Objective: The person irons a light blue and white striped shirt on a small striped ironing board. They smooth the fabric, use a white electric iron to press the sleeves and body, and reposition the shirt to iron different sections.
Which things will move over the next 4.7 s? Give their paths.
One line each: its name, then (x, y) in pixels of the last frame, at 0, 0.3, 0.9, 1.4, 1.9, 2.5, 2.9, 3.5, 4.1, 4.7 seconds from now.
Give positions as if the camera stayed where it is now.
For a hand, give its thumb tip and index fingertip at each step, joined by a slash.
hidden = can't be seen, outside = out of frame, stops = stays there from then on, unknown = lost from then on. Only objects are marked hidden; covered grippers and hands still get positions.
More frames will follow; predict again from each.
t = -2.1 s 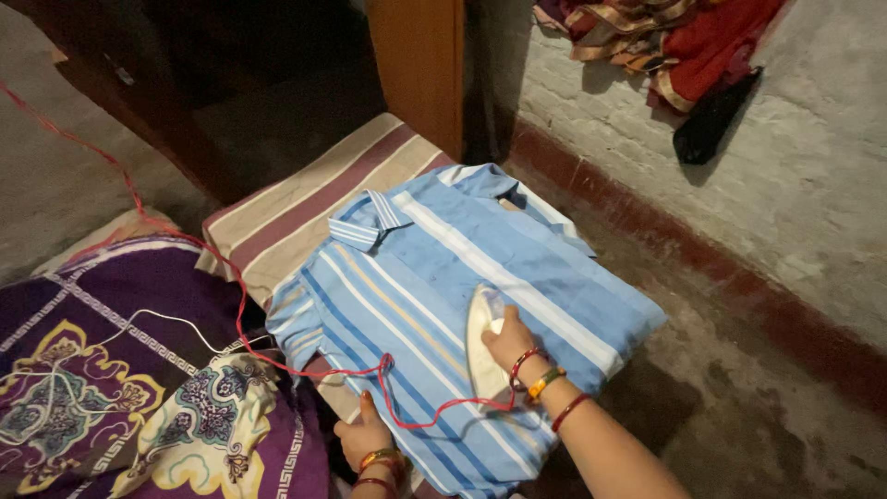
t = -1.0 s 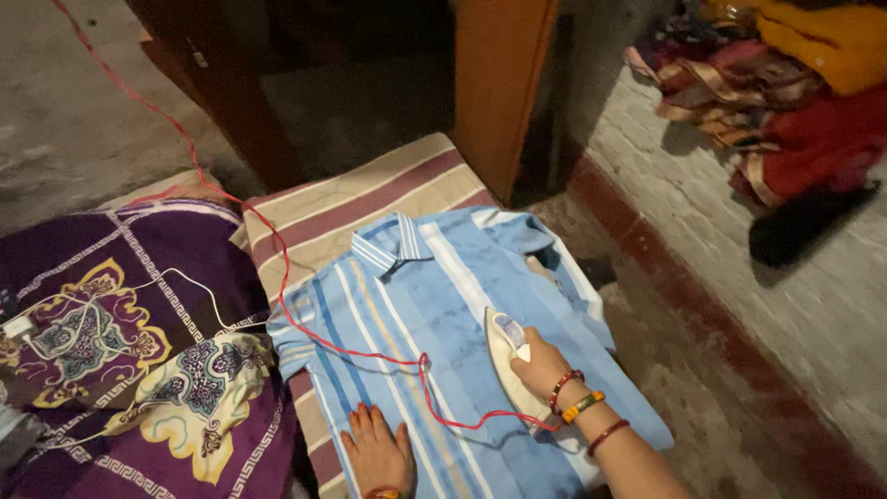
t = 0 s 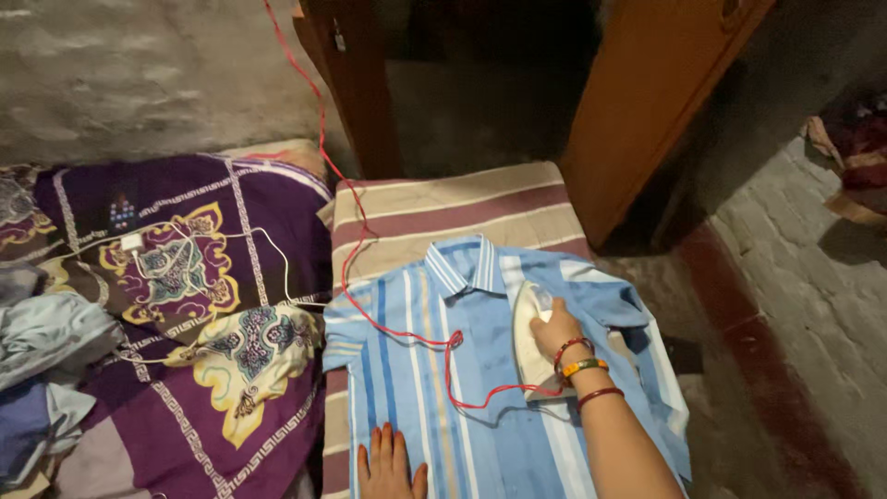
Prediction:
white electric iron with red cord: (538, 340) (527, 368) (528, 313) (572, 345) (585, 387) (586, 432) (587, 417) (606, 481) outside (581, 462)
right hand: (535, 322)/(552, 306) (524, 356)/(540, 339) (525, 296)/(541, 278) (570, 329)/(591, 314) (583, 374)/(610, 356) (586, 418)/(614, 404) (588, 396)/(617, 388) (612, 462)/(648, 455) (641, 489)/(680, 493) (587, 446)/(617, 432)

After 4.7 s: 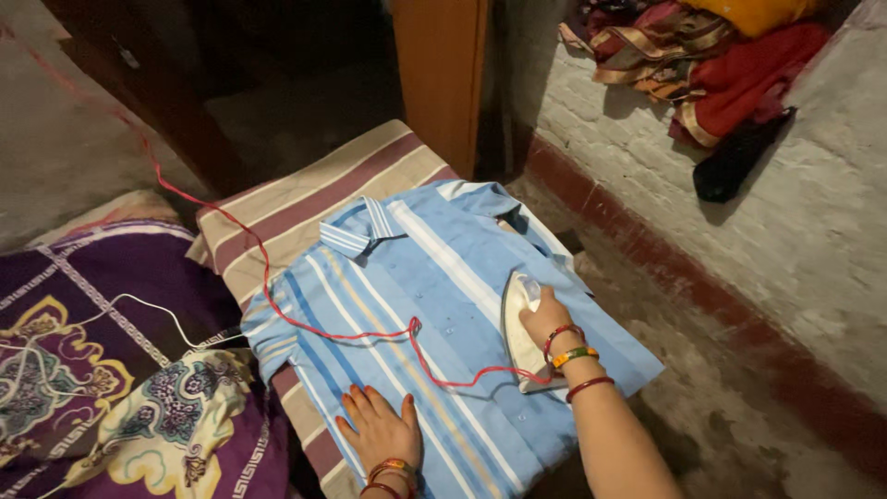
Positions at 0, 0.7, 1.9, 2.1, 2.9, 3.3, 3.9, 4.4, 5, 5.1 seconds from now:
white electric iron with red cord: (528, 330) (472, 353) (448, 285) (451, 286) (513, 342) (498, 328) (542, 338) (539, 324) (555, 319) (545, 310)
right hand: (526, 314)/(542, 294) (462, 327)/(478, 316) (441, 272)/(444, 247) (446, 272)/(450, 251) (510, 329)/(514, 308) (498, 315)/(498, 288) (540, 327)/(544, 306) (540, 308)/(542, 288) (549, 301)/(561, 282) (540, 292)/(553, 274)

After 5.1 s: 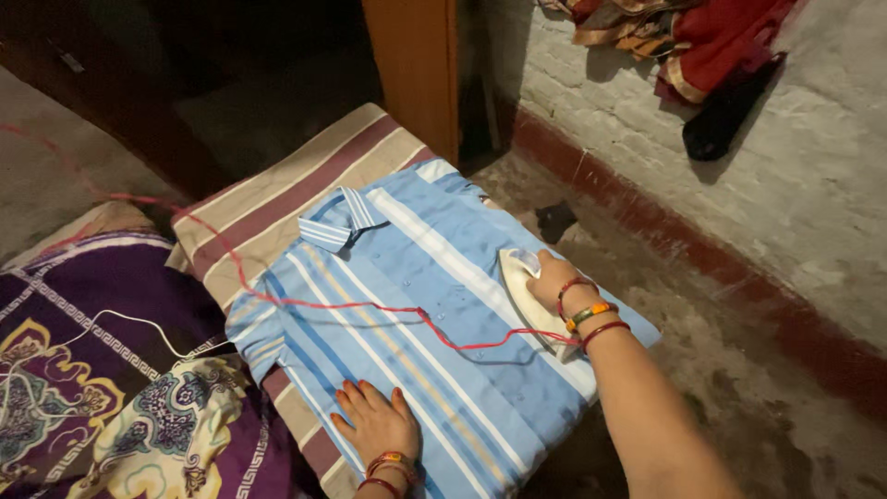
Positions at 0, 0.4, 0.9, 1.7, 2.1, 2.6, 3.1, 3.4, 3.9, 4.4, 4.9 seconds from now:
white electric iron with red cord: (535, 299) (563, 369) (467, 306) (545, 355) (467, 289) (528, 340) (515, 431) (463, 448) (420, 446) (408, 377) (415, 425)
left hand: (396, 392)/(359, 382) (401, 389)/(363, 380) (396, 392)/(359, 383) (400, 395)/(363, 385) (394, 401)/(356, 390) (395, 393)/(357, 383) (386, 450)/(357, 418) (377, 458)/(352, 425) stops
right hand: (530, 282)/(542, 262) (564, 357)/(568, 332) (462, 289)/(466, 264) (543, 344)/(546, 318) (460, 269)/(472, 250) (526, 317)/(542, 298) (512, 413)/(535, 383) (459, 429)/(472, 401) (420, 437)/(430, 402) (400, 357)/(415, 337) (410, 412)/(423, 383)

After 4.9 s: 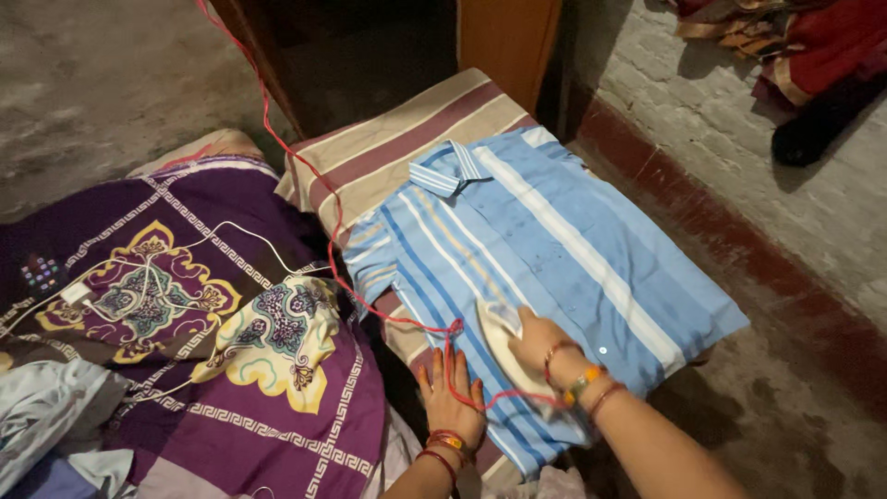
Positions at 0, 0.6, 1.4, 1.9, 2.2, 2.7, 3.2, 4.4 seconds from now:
white electric iron with red cord: (516, 353) (519, 355) (532, 323) (538, 325) (549, 379) (542, 365) (537, 328) (604, 305)
left hand: (477, 381)/(458, 352) (477, 383)/(458, 351) (477, 385)/(457, 355) (474, 378)/(456, 348) (475, 378)/(456, 347) (479, 369)/(456, 350) (479, 354)/(471, 329) (484, 355)/(478, 330)
right hand: (514, 341)/(524, 320) (517, 338)/(523, 316) (527, 305)/(541, 288) (535, 305)/(551, 290) (550, 364)/(565, 346) (543, 349)/(559, 332) (544, 301)/(562, 300) (607, 285)/(606, 277)

